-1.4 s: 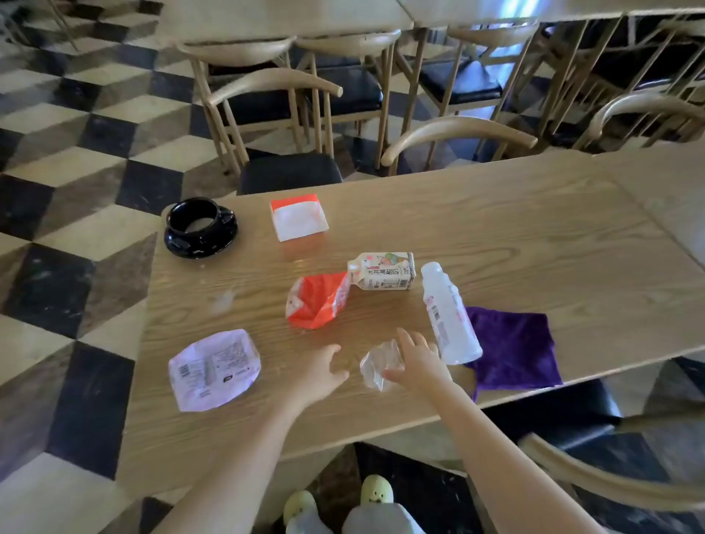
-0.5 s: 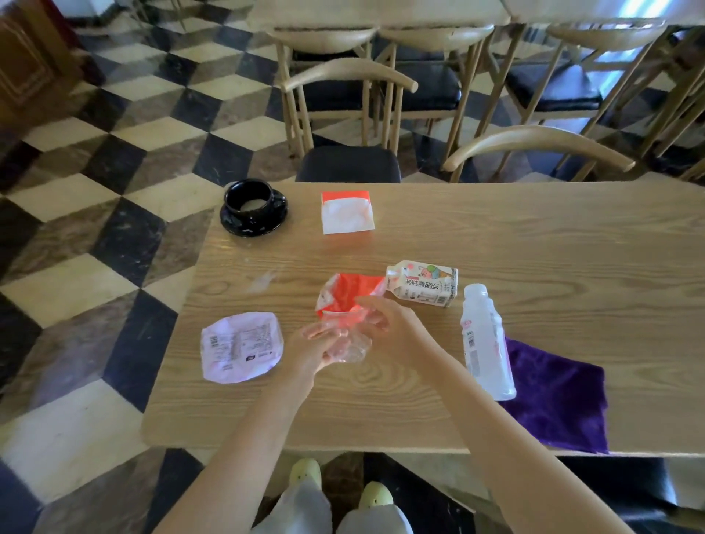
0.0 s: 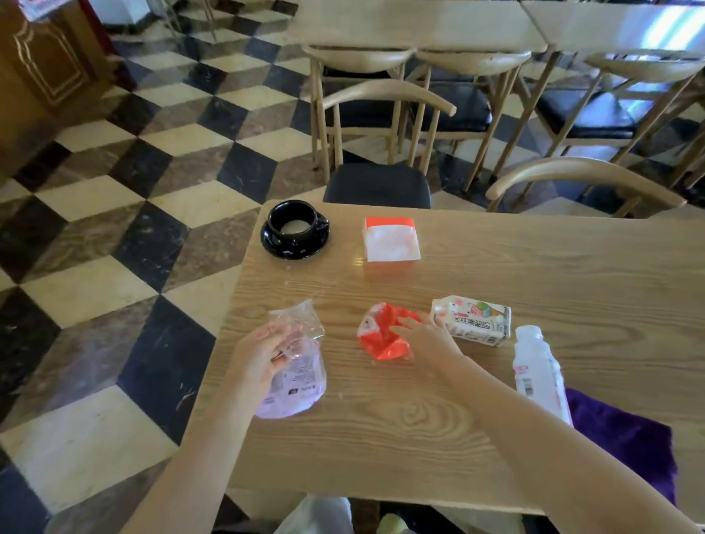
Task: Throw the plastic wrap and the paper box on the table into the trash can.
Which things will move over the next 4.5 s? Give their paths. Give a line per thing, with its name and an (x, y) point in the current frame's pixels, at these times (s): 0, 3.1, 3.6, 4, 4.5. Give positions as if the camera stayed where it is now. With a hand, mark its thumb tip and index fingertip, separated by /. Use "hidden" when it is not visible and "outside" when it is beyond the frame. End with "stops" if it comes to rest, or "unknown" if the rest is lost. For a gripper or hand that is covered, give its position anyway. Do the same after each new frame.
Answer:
orange-red plastic wrapper: (387, 330) (130, 393) (29, 476) outside outside
lavender plastic wrapper: (291, 381) (65, 337) (64, 403) outside outside
left hand: (292, 330)/(298, 324) (12, 461)/(64, 412) outside outside outside
right hand: (406, 351)/(391, 326) outside outside outside outside

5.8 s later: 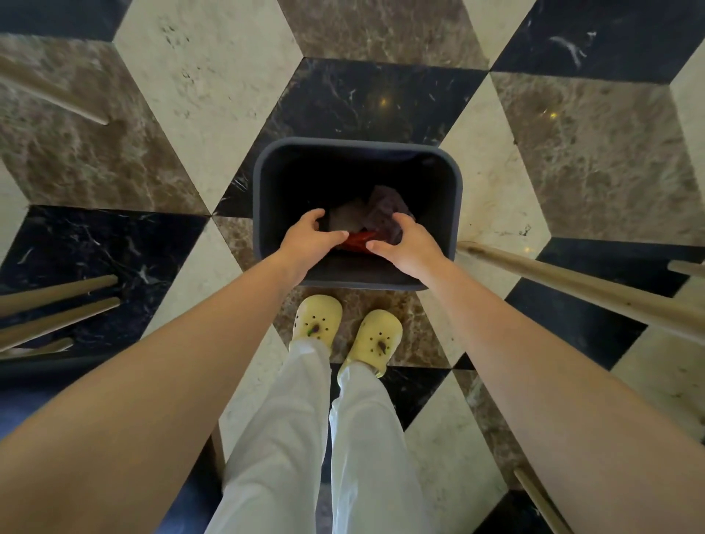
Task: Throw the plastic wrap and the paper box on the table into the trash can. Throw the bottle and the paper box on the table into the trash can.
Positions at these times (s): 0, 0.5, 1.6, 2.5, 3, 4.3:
left hand: (346, 229)/(321, 206) (354, 231)/(339, 190) unknown
right hand: (365, 240)/(393, 212) (374, 215)/(399, 176) unknown

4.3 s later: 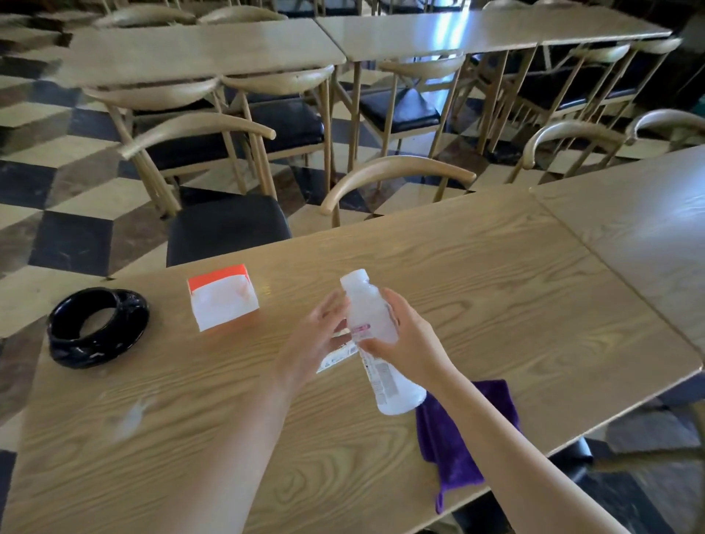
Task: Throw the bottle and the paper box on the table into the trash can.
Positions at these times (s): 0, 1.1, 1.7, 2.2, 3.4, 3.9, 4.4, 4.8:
printed paper drink carton: (337, 353) (316, 348) (118, 480) outside outside outside stops
white plastic bottle: (380, 344) (158, 397) outside hidden outside outside outside outside
left hand: (356, 298)/(361, 292) (143, 358)/(160, 345) outside unknown
right hand: (359, 338)/(378, 286) (328, 356)/(318, 324) (125, 505)/(113, 450) outside outside outside outside outside

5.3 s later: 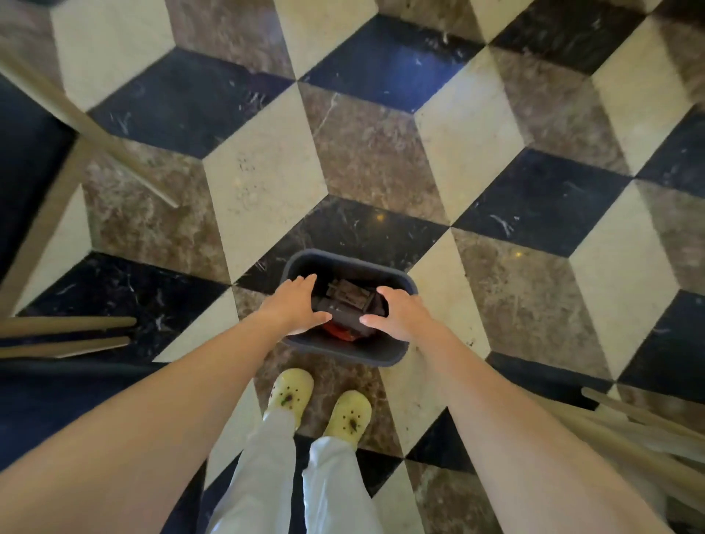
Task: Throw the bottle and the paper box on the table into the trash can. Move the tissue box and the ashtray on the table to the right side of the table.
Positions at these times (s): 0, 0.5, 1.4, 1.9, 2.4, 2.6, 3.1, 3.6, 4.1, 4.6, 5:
left hand: (330, 313)/(312, 267) (401, 165)/(374, 92) unknown
right hand: (359, 315)/(379, 285) (443, 185)/(474, 144) unknown

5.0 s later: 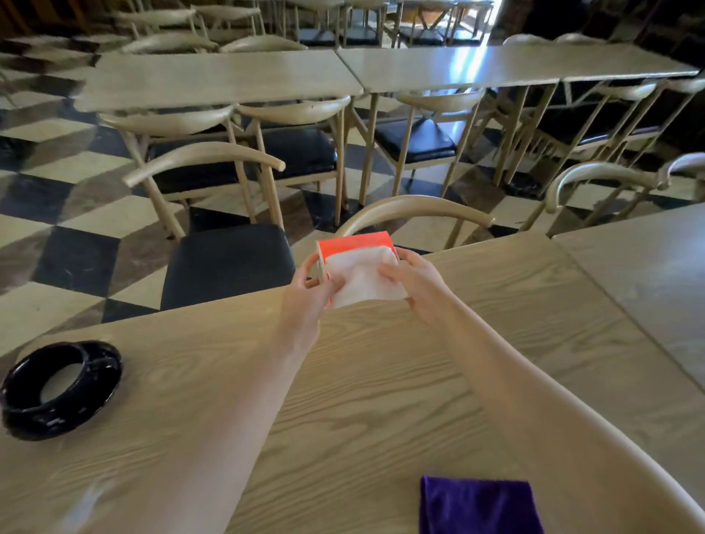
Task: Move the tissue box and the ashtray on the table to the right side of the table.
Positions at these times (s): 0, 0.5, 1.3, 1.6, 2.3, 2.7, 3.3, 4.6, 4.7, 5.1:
orange and white tissue box: (362, 270) (515, 285) (525, 337) stops
black cup-shaped ashtray with saucer: (61, 388) (61, 388) (61, 388) (61, 388) (61, 388) (61, 388) (61, 388) (77, 388) (81, 390) (141, 383)
left hand: (347, 274)/(325, 254) (507, 292)/(474, 271) (512, 339)/(498, 321) (516, 338)/(491, 318) (425, 360)/(414, 349) (282, 387)/(279, 373) (57, 489)/(59, 467) (32, 420)/(37, 380) (38, 421)/(42, 380) (107, 413)/(110, 369)
right hand: (379, 265)/(385, 252) (535, 276)/(531, 268) (545, 328)/(536, 322) (541, 333)/(538, 322) (459, 347)/(464, 318) (347, 380)/(343, 356) (166, 437)/(178, 402) (128, 382)/(118, 369) (136, 385)/(124, 371) (198, 379)/(180, 373)

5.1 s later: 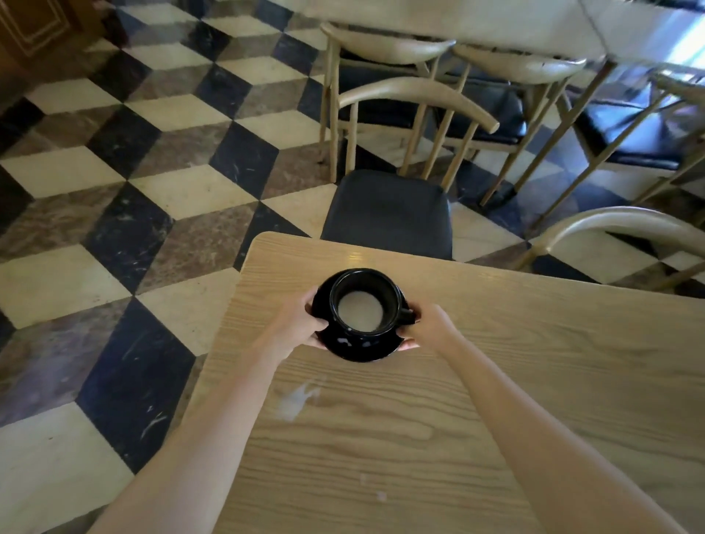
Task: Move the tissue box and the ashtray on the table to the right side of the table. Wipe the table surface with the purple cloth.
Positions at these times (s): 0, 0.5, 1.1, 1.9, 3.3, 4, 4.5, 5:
black cup-shaped ashtray with saucer: (360, 315) (537, 379) outside outside outside outside hidden hidden
left hand: (327, 329)/(331, 288) (498, 387)/(494, 338) outside outside outside outside outside (229, 516)/(229, 473)
right hand: (407, 333)/(393, 320) (597, 422)/(574, 393) outside outside outside outside outside outside/(286, 532)

